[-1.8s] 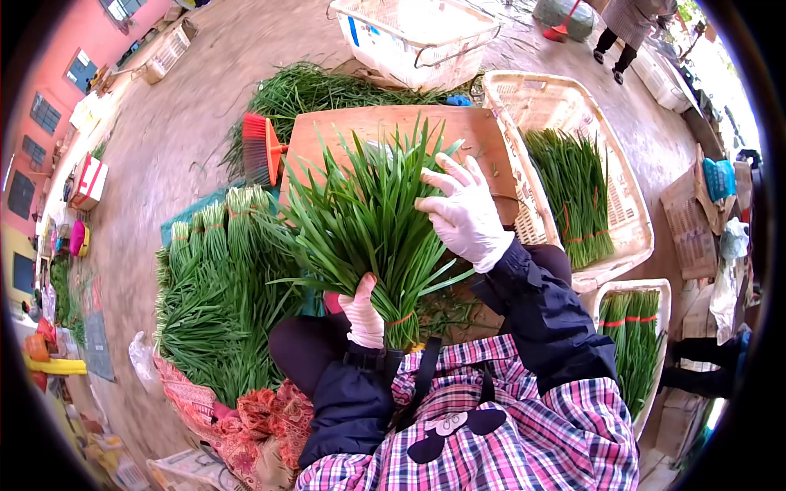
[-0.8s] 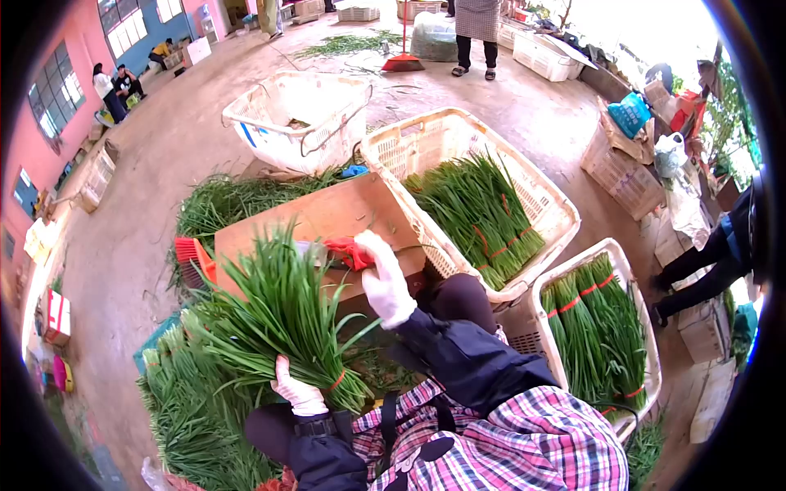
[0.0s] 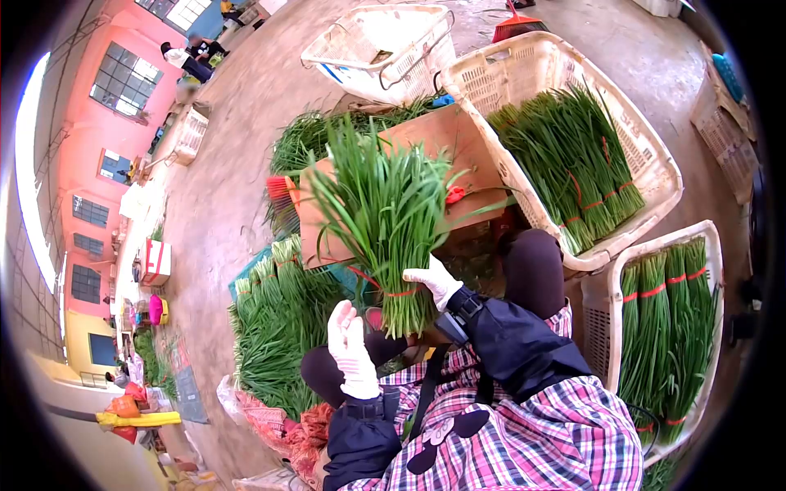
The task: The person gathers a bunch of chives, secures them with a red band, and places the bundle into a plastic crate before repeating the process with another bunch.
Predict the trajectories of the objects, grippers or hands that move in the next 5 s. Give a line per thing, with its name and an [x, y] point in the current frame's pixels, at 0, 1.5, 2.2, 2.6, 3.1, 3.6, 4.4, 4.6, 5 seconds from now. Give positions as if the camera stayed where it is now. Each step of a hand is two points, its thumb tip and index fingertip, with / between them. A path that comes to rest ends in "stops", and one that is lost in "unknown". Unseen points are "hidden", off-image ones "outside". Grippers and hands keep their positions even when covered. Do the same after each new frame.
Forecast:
bunch of green chives with red band: [387, 227] [368, 262] [373, 264] [374, 258] [376, 258] [378, 257] [372, 260] [375, 258] [375, 270]
left hand: [356, 318]/[346, 302] [363, 292]/[375, 281] [362, 295]/[375, 282] [364, 297]/[376, 284] [369, 297]/[381, 288] [368, 300]/[382, 285] [370, 301]/[384, 284] [368, 298]/[384, 283] [367, 295]/[379, 285]
right hand: [404, 276]/[400, 251] [389, 295]/[398, 256] [415, 221]/[410, 216] [411, 194]/[404, 186] [404, 168]/[399, 165] [384, 202]/[388, 204] [404, 184]/[396, 200] [417, 185]/[405, 194] [421, 225]/[406, 228]

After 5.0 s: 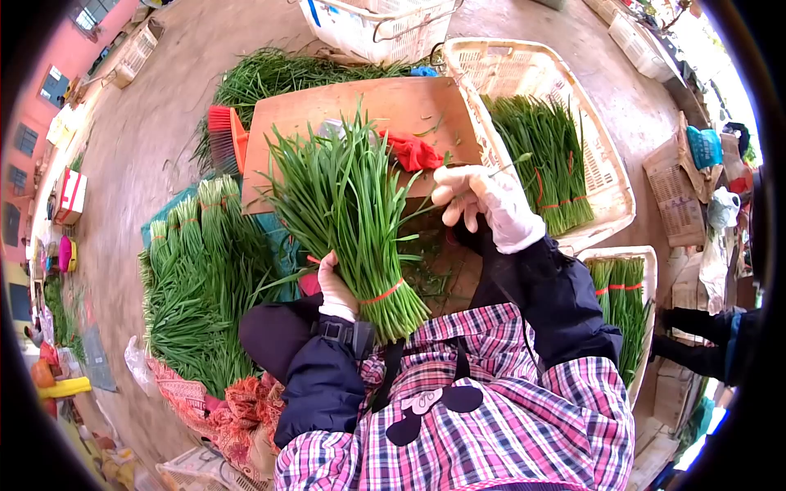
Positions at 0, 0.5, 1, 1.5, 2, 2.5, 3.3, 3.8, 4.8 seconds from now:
bunch of green chives with red band: [348, 223] [341, 228] [322, 234] [326, 231] [332, 229] [333, 222] [342, 220] [342, 221] [342, 208]
left hand: [335, 251]/[350, 241] [325, 251]/[340, 241] [306, 256]/[318, 243] [310, 254]/[325, 239] [320, 252]/[334, 238] [322, 253]/[334, 240] [333, 254]/[349, 236] [335, 254]/[350, 236] [349, 249]/[346, 234]
right hand: [478, 175]/[442, 176] [530, 311]/[484, 309] [629, 240]/[586, 232] [413, 262]/[397, 236] [382, 253]/[376, 242] [418, 242]/[415, 241] [376, 207]/[371, 189] [385, 213]/[386, 200] [330, 216]/[316, 198]

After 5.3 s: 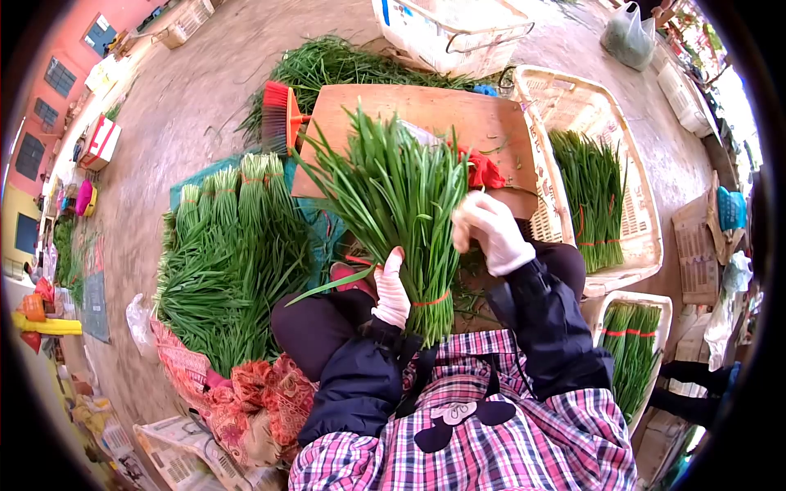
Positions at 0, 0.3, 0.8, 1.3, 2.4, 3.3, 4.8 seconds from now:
left hand: [399, 249]/[402, 238] [404, 252]/[403, 240] [395, 252]/[400, 239] [420, 256]/[413, 243] [414, 257]/[406, 244] [401, 253]/[400, 240] [405, 259]/[405, 242]
right hand: [461, 209]/[458, 214] [436, 260]/[468, 218] [435, 237]/[459, 203] [438, 240]/[459, 207] [423, 216]/[419, 213] [422, 238]/[457, 196] [442, 210]/[447, 202]

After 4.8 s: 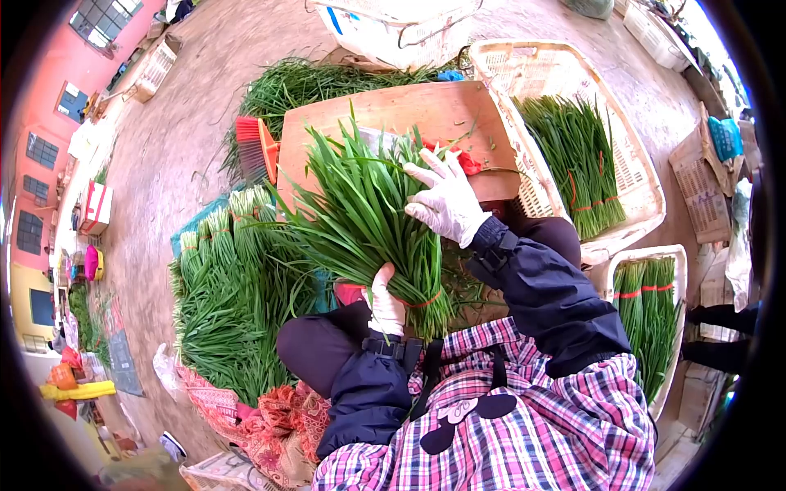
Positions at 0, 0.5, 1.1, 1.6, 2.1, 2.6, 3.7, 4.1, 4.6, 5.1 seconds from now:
right hand: [411, 214]/[415, 204] [411, 205]/[398, 187] [412, 197]/[403, 189] [419, 184]/[416, 180] [405, 183]/[399, 172] [407, 245]/[405, 237] [395, 208]/[398, 202] [403, 205]/[403, 200] [404, 225]/[407, 224] [442, 234]/[437, 226]

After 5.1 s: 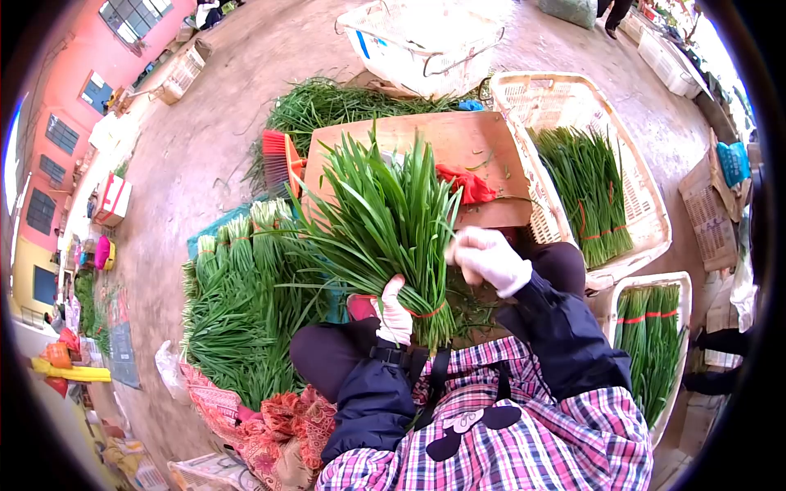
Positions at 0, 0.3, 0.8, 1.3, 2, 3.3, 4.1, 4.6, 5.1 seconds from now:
bunch of green chives with red band: [393, 233] [414, 232] [441, 240] [445, 230] [436, 241] [433, 247] stops
left hand: [401, 277]/[399, 260] [418, 279]/[405, 263] [437, 279]/[428, 273] [443, 259]/[434, 247] [435, 276]/[417, 263] [428, 279]/[421, 271] stops
right hand: [456, 252]/[451, 244] [439, 269]/[466, 212] [463, 253]/[469, 224] [485, 234]/[510, 207] [466, 263]/[465, 251] [468, 252]/[468, 252] [461, 246]/[453, 239] [455, 238]/[449, 227] [498, 230]/[484, 236]

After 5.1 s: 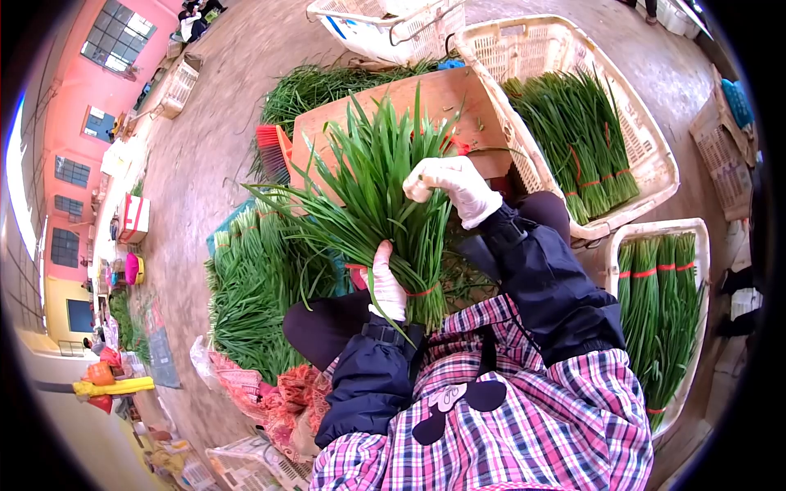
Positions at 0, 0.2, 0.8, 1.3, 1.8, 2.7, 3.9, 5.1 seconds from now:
left hand: [386, 243]/[385, 231] [387, 242]/[388, 228] [388, 249]/[387, 238] [388, 247]/[389, 236] [389, 246]/[385, 235] [409, 247]/[397, 235] stops
right hand: [426, 180]/[416, 190] [436, 215]/[417, 220] [401, 196]/[399, 193] [400, 212]/[386, 201] [402, 204]/[401, 201] [381, 182]/[372, 166] [386, 180]/[383, 170] [385, 188]/[388, 183]

